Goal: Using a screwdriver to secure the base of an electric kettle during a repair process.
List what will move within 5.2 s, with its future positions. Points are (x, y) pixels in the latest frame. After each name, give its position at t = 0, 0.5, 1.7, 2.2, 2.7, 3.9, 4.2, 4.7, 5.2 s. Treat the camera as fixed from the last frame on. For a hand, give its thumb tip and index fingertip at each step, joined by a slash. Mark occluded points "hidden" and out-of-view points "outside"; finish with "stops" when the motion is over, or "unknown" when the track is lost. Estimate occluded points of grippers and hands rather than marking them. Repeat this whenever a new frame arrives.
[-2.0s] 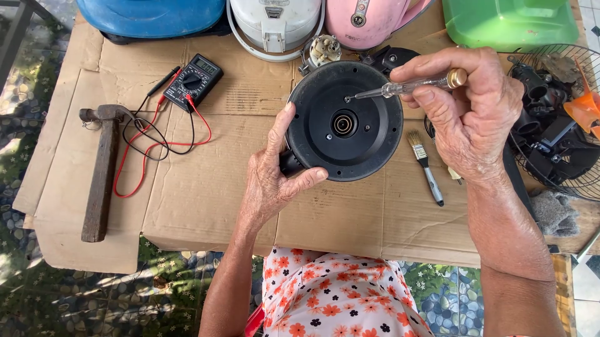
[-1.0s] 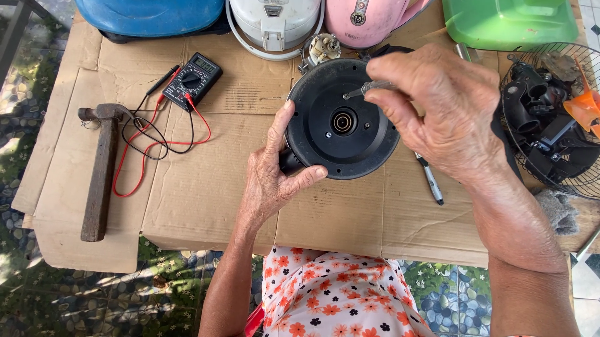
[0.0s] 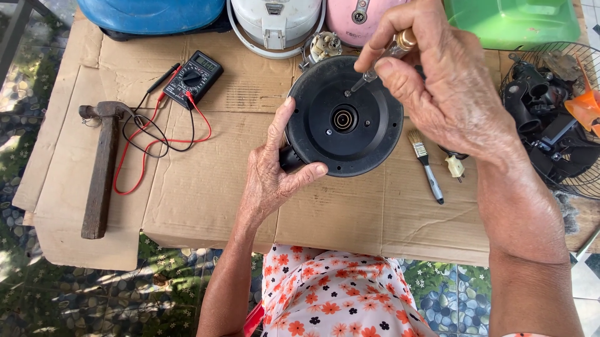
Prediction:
clear-handled tester screwdriver: (380, 65) (391, 60) (384, 72) (382, 75) (386, 75) (394, 73) (388, 74) (386, 72) (375, 76)
right hand: (383, 61)/(381, 45) (383, 45)/(409, 24) (376, 66)/(379, 55) (389, 70)/(379, 51) (393, 63)/(394, 48) (394, 62)/(386, 49) (394, 51)/(388, 42) (393, 68)/(373, 41) (368, 81)/(346, 42)

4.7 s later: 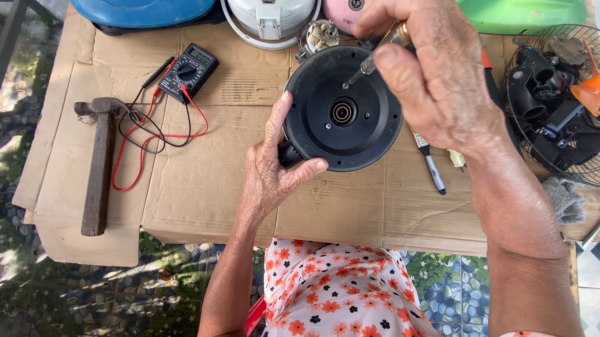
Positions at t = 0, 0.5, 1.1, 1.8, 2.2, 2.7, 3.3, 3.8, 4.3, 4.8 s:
clear-handled tester screwdriver: (377, 57) (365, 62) (366, 57) (380, 55) (374, 58) (376, 59) (380, 52) (382, 55) (389, 60) (417, 54)
right hand: (383, 52)/(364, 25) (358, 67)/(334, 27) (370, 55)/(339, 18) (400, 45)/(362, 12) (377, 57)/(355, 26) (365, 58)/(359, 39) (389, 41)/(364, 28) (375, 43)/(376, 16) (365, 44)/(399, 37) (414, 24)/(438, 31)

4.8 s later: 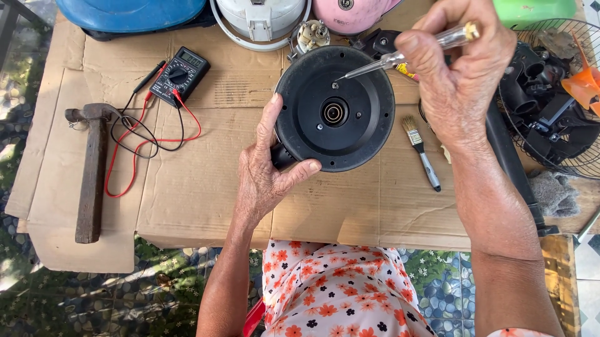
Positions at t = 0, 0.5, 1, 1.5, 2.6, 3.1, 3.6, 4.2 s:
steel electric kettle with black base: (334, 110) (333, 110) (332, 110) (333, 111) (343, 136) stops
clear-handled tester screwdriver: (405, 55) (347, 131) (326, 137) (322, 130) (535, 145) (412, 155) (419, 147) (420, 145)
left hand: (317, 163)/(275, 99) (317, 163)/(277, 100) (317, 164)/(276, 100) (319, 165)/(277, 101) (339, 198)/(303, 144) (349, 198)/(310, 148) (352, 198)/(315, 149) (354, 198)/(318, 151)
right hand: (401, 26)/(425, 32) (327, 125)/(331, 114) (322, 123)/(322, 122) (330, 123)/(331, 117) (572, 152)/(550, 120) (423, 159)/(433, 142) (433, 152)/(435, 144) (428, 153)/(430, 143)

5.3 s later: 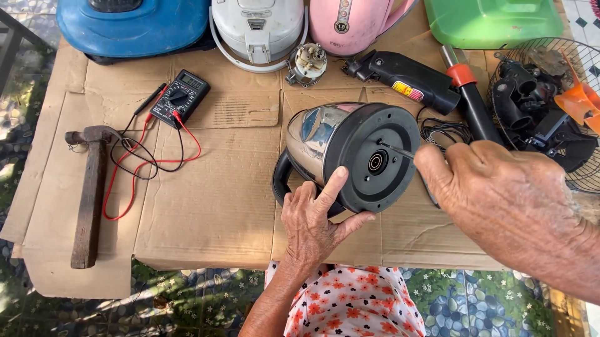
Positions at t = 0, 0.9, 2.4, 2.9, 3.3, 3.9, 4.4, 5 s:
steel electric kettle with black base: (352, 155) (350, 151) (343, 145) (346, 147) stops
clear-handled tester screwdriver: (422, 160) (418, 147) (398, 132) (416, 139) (405, 139) (414, 142) stops
left hand: (373, 215)/(342, 171) (373, 212)/(335, 166) (363, 204)/(315, 161) (369, 207)/(324, 166) (373, 211)/(332, 169) (370, 209)/(326, 168) (369, 212)/(328, 171) (370, 213)/(331, 172)
right hand: (483, 155)/(443, 161) (437, 131)/(454, 154) (419, 118)/(419, 141) (422, 133)/(420, 149) (413, 135)/(448, 148) (422, 141)/(426, 152) (427, 152)/(438, 140) (423, 139)/(438, 150)

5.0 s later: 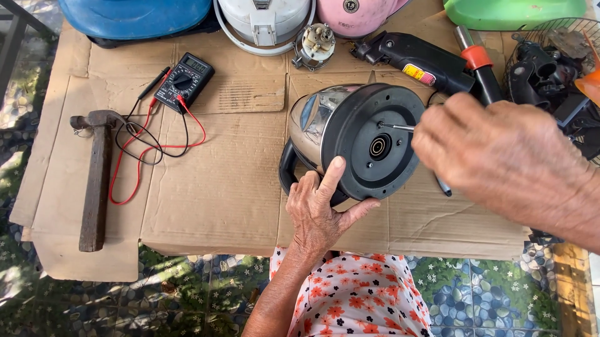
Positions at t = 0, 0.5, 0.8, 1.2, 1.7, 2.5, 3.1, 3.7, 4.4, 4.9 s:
clear-handled tester screwdriver: (422, 130) (425, 128) (421, 119) (430, 130) (409, 133) (388, 119) (437, 137) (434, 138) stops
right hand: (436, 126)/(451, 136) (427, 130)/(438, 133) (448, 109)/(446, 109) (437, 130)/(437, 148) (404, 134)/(402, 119) (381, 121)/(393, 120) (457, 143)/(447, 133) (457, 140)/(442, 135) (464, 151)/(448, 132) (475, 156)/(444, 130)

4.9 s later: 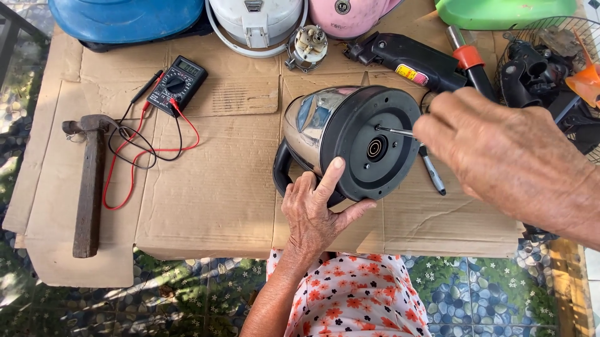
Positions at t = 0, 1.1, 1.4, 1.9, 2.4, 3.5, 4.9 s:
clear-handled tester screwdriver: (423, 136) (424, 133) (426, 128) (414, 135) (425, 133) (410, 130) (417, 127)
left hand: (375, 203)/(338, 162) (374, 200)/(334, 167) (375, 199)/(336, 165) (374, 202)/(336, 168) (371, 197)/(327, 161) (369, 198)/(330, 165) (366, 193)/(325, 159)
right hand: (466, 154)/(434, 129) (441, 130)/(463, 135) (431, 124)/(442, 135) (417, 140)/(435, 126) (419, 154)/(433, 141) (422, 123)/(419, 114) (448, 133)/(436, 122)

